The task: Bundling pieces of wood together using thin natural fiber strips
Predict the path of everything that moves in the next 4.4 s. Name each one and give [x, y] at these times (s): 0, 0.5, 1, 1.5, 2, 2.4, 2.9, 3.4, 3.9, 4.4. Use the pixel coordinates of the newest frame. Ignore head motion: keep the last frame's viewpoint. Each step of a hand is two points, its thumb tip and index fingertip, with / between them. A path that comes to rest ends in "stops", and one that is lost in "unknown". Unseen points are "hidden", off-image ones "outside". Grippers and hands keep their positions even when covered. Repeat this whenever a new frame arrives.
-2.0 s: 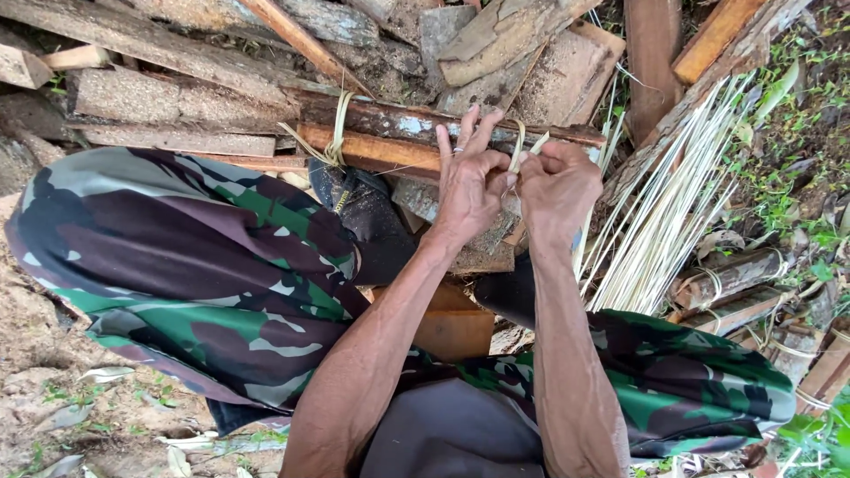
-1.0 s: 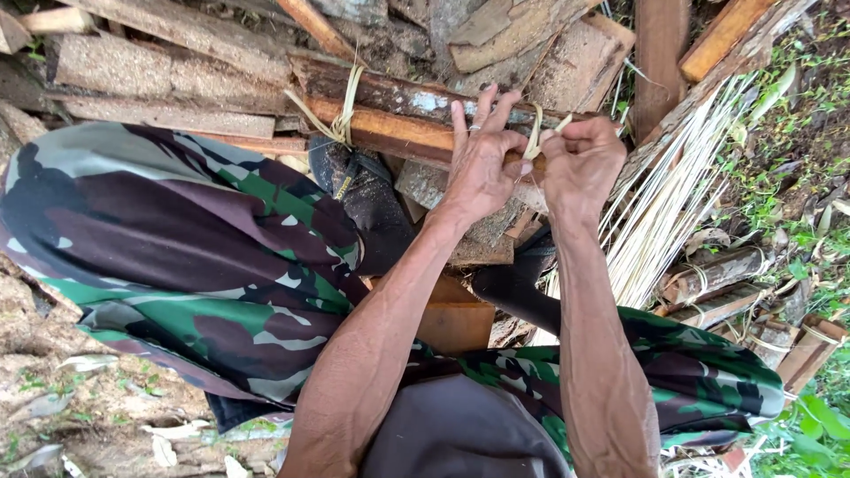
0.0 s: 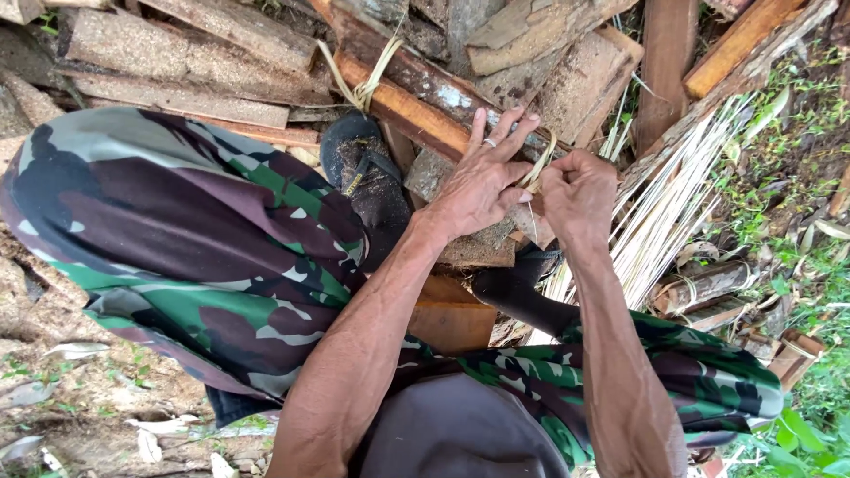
left hand: [529, 196]/[530, 174] [528, 179]/[526, 173] [530, 169]/[516, 184] [520, 177]/[521, 170] [527, 179]/[530, 177] [530, 182]/[532, 174] [518, 175]/[522, 181] [518, 174]/[523, 174] [519, 174]/[523, 171] [516, 188]/[541, 164]
right hand: [560, 184]/[546, 167] [540, 158]/[531, 143] [537, 146]/[524, 142] [539, 141]/[551, 109] [563, 168]/[576, 149] [563, 169]/[574, 158] [551, 187]/[560, 174] [547, 176]/[546, 168] [531, 176]/[547, 147] [528, 159]/[526, 151]

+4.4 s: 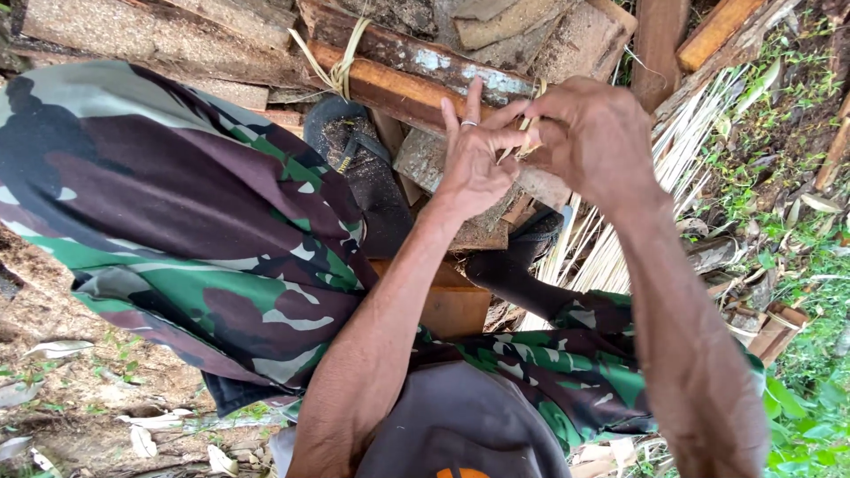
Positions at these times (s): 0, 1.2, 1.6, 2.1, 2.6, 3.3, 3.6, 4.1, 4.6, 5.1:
tied bundle of split wood: [441, 82] [462, 92] [462, 87] [476, 102] [482, 116] [469, 156] [502, 183] [518, 191] [509, 197] [506, 194]
thin pale fiber strip: [530, 123] [527, 131] [523, 132] [542, 107] [554, 129] [534, 101] [549, 128] [564, 150] stops
left hand: [515, 164]/[540, 138] [531, 132]/[531, 111] [535, 156]/[526, 105] [482, 59]/[445, 58] [491, 93]/[457, 80] [495, 111]/[446, 136] [510, 159]/[463, 169] [558, 170]/[558, 114] [556, 163]/[561, 136] [575, 159]/[558, 137]
right hand: [528, 130]/[526, 122] [566, 100]/[532, 95] [538, 113]/[531, 120] [527, 126]/[540, 102] [543, 152]/[552, 130] [537, 122]/[538, 116] [561, 150]/[559, 150] [558, 179]/[565, 170] [576, 171]/[570, 175] [573, 178]/[571, 180]

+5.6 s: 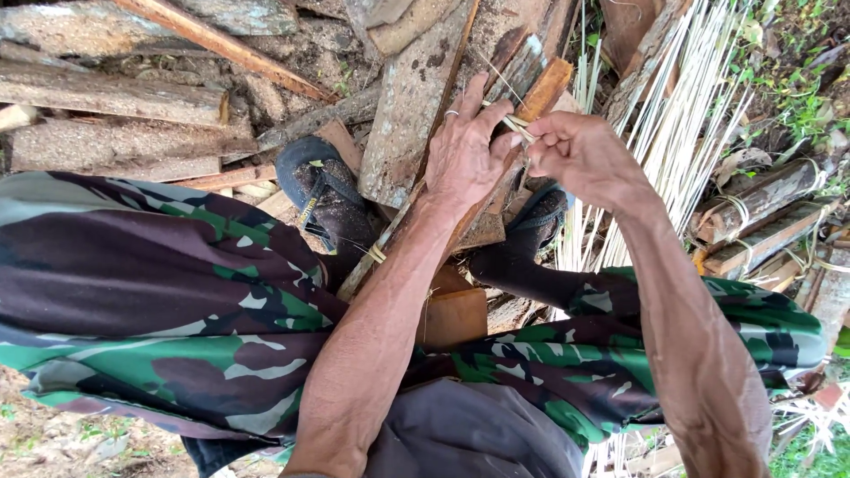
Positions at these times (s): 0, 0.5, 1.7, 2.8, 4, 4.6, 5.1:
tied bundle of split wood: [471, 186] [474, 187] [482, 181] [470, 186] [467, 180] [463, 184] [456, 197]
thin pale fiber strip: [518, 126] [513, 119] [526, 122] [508, 121] [502, 110] [495, 116] [489, 133]
left hand: [519, 124]/[510, 100] [495, 138]/[510, 102] [497, 110]/[512, 87] [479, 121]/[507, 121] [481, 109]/[491, 106] [475, 111]/[481, 107] [465, 121]/[479, 106]
right hand: [537, 165]/[525, 130] [529, 127]/[537, 133] [543, 134]/[542, 129] [537, 143]/[521, 127] [514, 110]/[533, 129] [516, 121]/[526, 134] [514, 152]/[514, 159]

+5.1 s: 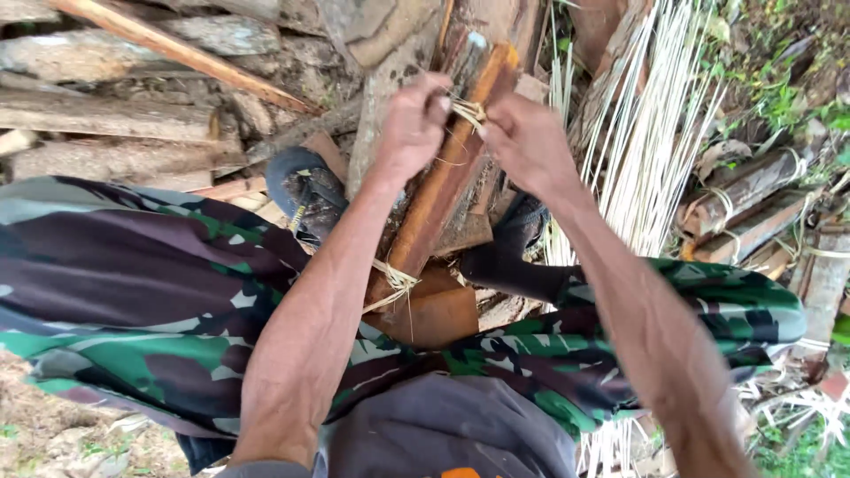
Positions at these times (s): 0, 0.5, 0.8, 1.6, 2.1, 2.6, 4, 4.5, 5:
tied bundle of split wood: [441, 179] [434, 139] [437, 131] outside outside hidden hidden hidden hidden
thin pale fiber strip: [467, 113] [471, 76] [466, 90] outside outside hidden hidden hidden hidden
left hand: [442, 102]/[455, 86] [400, 119]/[400, 153] [396, 139]/[375, 152] [428, 8]/outside [348, 123]/[358, 108] [386, 138]/[365, 146] outside outside [206, 14]/[258, 82]
right hand: [491, 129]/[491, 136] [423, 203]/[460, 182] [444, 218]/[471, 168] outside [790, 224]/[787, 205] [732, 125]/[798, 68] [437, 139]/[457, 113] [444, 131]/[462, 103] [467, 102]/[475, 79]

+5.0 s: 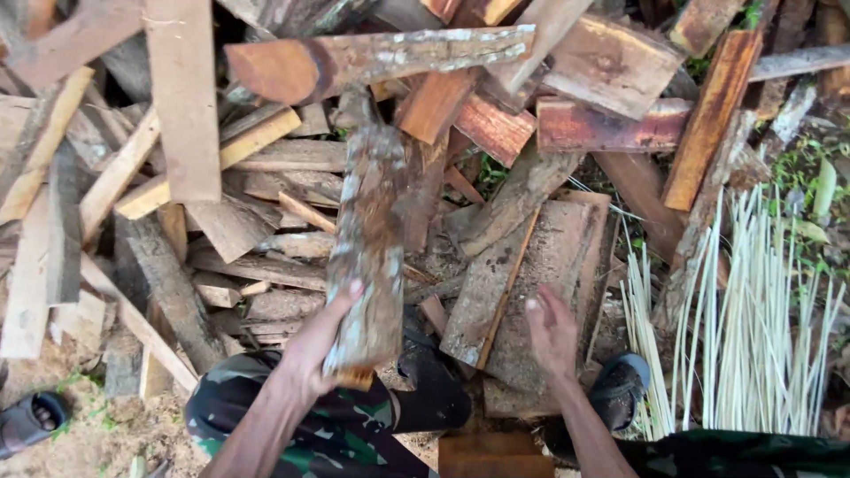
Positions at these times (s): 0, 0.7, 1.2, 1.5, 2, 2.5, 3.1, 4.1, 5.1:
thick orange plank with bark: [368, 252] [512, 308] [434, 282] [435, 284] [439, 294] [439, 294] [440, 310] [465, 317] [461, 309]
flat plank with lichen-spotted bark: hidden [639, 171] [639, 171] [639, 171] [630, 175] [415, 250] [453, 284] [467, 288] [468, 282]
long thin bark slab: [701, 212] [701, 212] [701, 212] [701, 212] [701, 212] [701, 212] [701, 212] [701, 212] [677, 216]
left hand: [357, 286]/[377, 305] [404, 292]/[411, 276] [442, 306]/[432, 263] [439, 313]/[427, 271] [468, 348]/[458, 346] [474, 359]/[470, 344] [464, 299]/[452, 272] [487, 302]/[475, 271] [480, 269]/[472, 276]
right hand: [528, 307]/[539, 286] [717, 321]/[652, 277] [617, 251]/[649, 243] [612, 194]/[664, 203] [597, 178]/[665, 174] [457, 281]/[438, 228] [555, 278]/[553, 259] [560, 298]/[576, 279] [629, 295]/[648, 288]

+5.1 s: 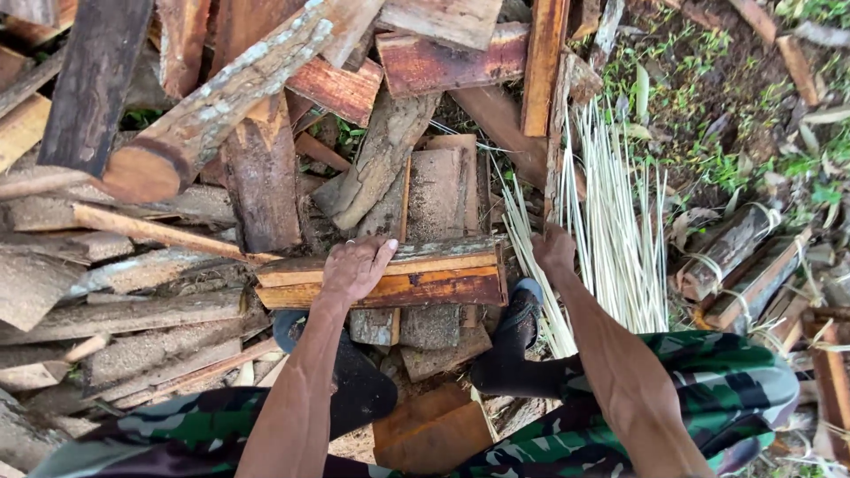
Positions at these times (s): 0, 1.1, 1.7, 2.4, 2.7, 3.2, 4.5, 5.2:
thick orange plank with bark: [385, 289] [403, 279] [412, 286] [402, 281] [401, 281] [409, 274] [403, 277] [403, 270]
flat plank with lichen-spotted bark: [385, 260] [392, 254] [396, 264] [389, 261] [388, 258] [391, 248] [405, 237] [398, 231]
long thin bark slab: [558, 153] [625, 215] [440, 313] [608, 347] [625, 243] [476, 299] [410, 262] [395, 246]
left hand: [393, 244]/[388, 253] [399, 228]/[397, 229] [404, 241]/[388, 242] [408, 233]/[380, 245] [406, 227]/[389, 242] [427, 288]/[410, 231] [408, 257]/[395, 234] [399, 238]/[389, 223]
right hand: [534, 235]/[548, 225] [626, 343]/[613, 290] [531, 328]/[495, 324] [696, 431]/[670, 359] [578, 410]/[575, 369] [489, 306]/[514, 255] [612, 236]/[600, 243] [579, 301]/[578, 300]

